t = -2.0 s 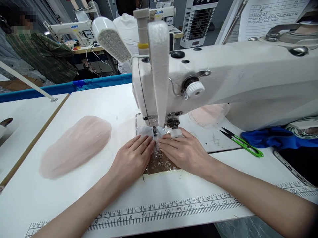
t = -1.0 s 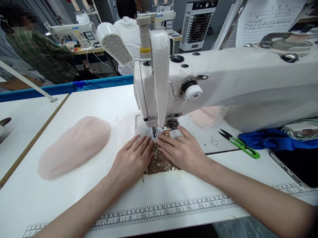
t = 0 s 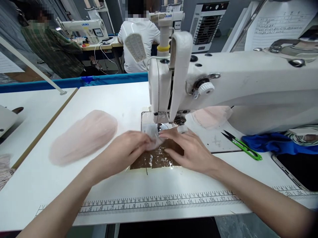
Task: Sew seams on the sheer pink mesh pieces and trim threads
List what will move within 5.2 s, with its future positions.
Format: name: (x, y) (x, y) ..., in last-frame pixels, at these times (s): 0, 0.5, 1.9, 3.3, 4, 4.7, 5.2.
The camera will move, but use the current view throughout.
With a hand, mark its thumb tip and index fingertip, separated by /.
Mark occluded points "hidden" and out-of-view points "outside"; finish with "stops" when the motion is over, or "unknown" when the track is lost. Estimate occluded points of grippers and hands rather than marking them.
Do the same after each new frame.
sheer pink mesh piece: (152, 138) (144, 164) (148, 181) (147, 188) (145, 188) (144, 191) (142, 184)
left hand: (149, 142)/(149, 148) (152, 140)/(144, 150) (167, 165)/(160, 172) (164, 173)/(161, 177) (162, 174)/(161, 178) (162, 174)/(161, 178) (161, 166)/(159, 171)
right hand: (166, 149)/(160, 135) (169, 178)/(166, 172) (169, 156)/(163, 155) (170, 166)/(165, 164) (167, 159)/(164, 161) (171, 155)/(168, 157) (158, 166)/(162, 161)

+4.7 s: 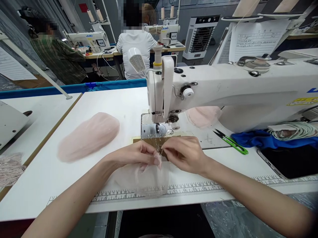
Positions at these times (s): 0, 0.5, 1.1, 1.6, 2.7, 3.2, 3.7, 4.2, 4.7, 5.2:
sheer pink mesh piece: (144, 177) (143, 171) (135, 170) (95, 203) (92, 133) hidden hidden hidden hidden hidden
left hand: (160, 163)/(159, 168) (158, 157)/(157, 162) (150, 159)/(145, 159) (66, 197)/(68, 200) (81, 111)/(88, 110) (109, 127)/(111, 114) (109, 133)/(96, 108) (106, 133)/(92, 108) (141, 147)/(145, 147) (192, 152)/(192, 153)
right hand: (167, 148)/(164, 150) (156, 156)/(160, 153) (149, 156)/(154, 151) (109, 182)/(123, 179) (122, 124)/(118, 122) (174, 158)/(166, 160) (132, 132)/(122, 122) (135, 129)/(127, 125) (206, 138)/(193, 137) (208, 121)/(203, 123)

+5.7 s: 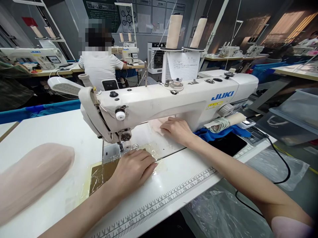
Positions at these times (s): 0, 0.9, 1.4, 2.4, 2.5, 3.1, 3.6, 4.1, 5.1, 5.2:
sheer pink mesh piece: (158, 126) (178, 213) (147, 219) (123, 199) (123, 196) (125, 196) (123, 196) (123, 195) (130, 196) (129, 196)
left hand: (154, 163)/(156, 164) (148, 147)/(149, 152) (133, 194)/(130, 210) (115, 166)/(120, 165) (114, 166)/(120, 166) (116, 168)/(120, 169) (116, 169)/(119, 171) (116, 170)/(119, 163) (119, 171)/(119, 163) (119, 169)/(117, 157)
right hand: (164, 128)/(164, 131) (152, 180)/(169, 183) (121, 170)/(141, 179) (121, 163)/(122, 166) (121, 165)/(122, 163) (122, 167)/(120, 162) (120, 168)/(120, 168) (123, 167)/(119, 169) (125, 161)/(124, 166) (126, 160)/(125, 165)

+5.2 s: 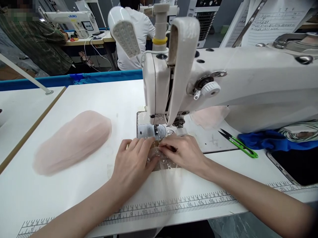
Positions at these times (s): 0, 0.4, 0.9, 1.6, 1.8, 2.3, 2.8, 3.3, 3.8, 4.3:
sheer pink mesh piece: (166, 184) (169, 181) (164, 174) (165, 167) (165, 166) (165, 162) (165, 154) (160, 151) (160, 141) (160, 151)
left hand: (154, 153)/(154, 140) (161, 163)/(163, 156) (157, 152)/(163, 145) (158, 150)/(163, 139) (158, 150)/(162, 138) (159, 149)/(162, 138) (157, 148)/(160, 137) (143, 159)/(152, 166) (156, 144)/(154, 147) (157, 162)/(162, 154)
right hand: (163, 145)/(161, 150) (162, 144)/(160, 147) (169, 145)/(159, 138) (171, 142)/(162, 138) (171, 143)/(162, 138) (171, 142)/(162, 136) (174, 140)/(162, 136) (172, 151)/(172, 156) (175, 137)/(166, 137) (172, 152)/(169, 160)

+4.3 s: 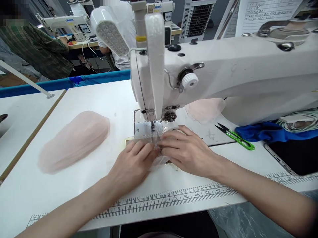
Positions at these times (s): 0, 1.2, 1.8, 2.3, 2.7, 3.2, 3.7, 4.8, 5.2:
sheer pink mesh piece: (156, 147) (155, 139) (155, 144) (152, 135) (155, 141) (156, 140) (153, 137) (152, 131) (147, 127)
left hand: (152, 157)/(158, 150) (146, 142)/(158, 134) (148, 150)/(159, 142) (148, 132)/(156, 134) (152, 147)/(158, 138) (152, 152)/(158, 142) (150, 145)/(158, 136) (147, 144)/(156, 137) (148, 141)/(156, 135)
right hand: (167, 147)/(165, 155) (163, 135)/(158, 138) (163, 142)/(161, 148) (159, 133)/(157, 133) (163, 140)/(160, 144) (165, 141)/(160, 145) (164, 136)/(160, 140) (163, 136)/(157, 140) (163, 135)/(157, 137)

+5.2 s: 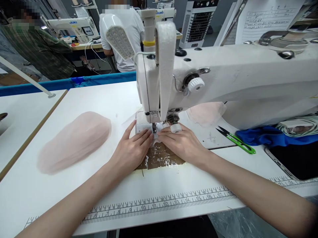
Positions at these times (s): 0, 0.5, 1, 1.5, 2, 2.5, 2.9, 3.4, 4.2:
sheer pink mesh piece: (149, 128) (148, 126) (148, 125) (152, 132) (152, 132) (153, 142) (155, 150) (159, 150) (160, 149)
left hand: (149, 143)/(158, 136) (149, 140)/(156, 134) (150, 140)/(155, 133) (155, 147)/(152, 127) (155, 146)/(152, 128) (147, 141)/(148, 141) (149, 141)/(156, 135) (154, 148)/(158, 137) (155, 147)/(158, 135)
right hand: (165, 136)/(158, 139) (165, 134)/(159, 136) (166, 134)/(159, 136) (167, 134)/(160, 136) (168, 134)/(160, 136) (162, 144)/(154, 146) (167, 143)/(156, 142) (164, 141)/(160, 136) (163, 141)/(159, 134)

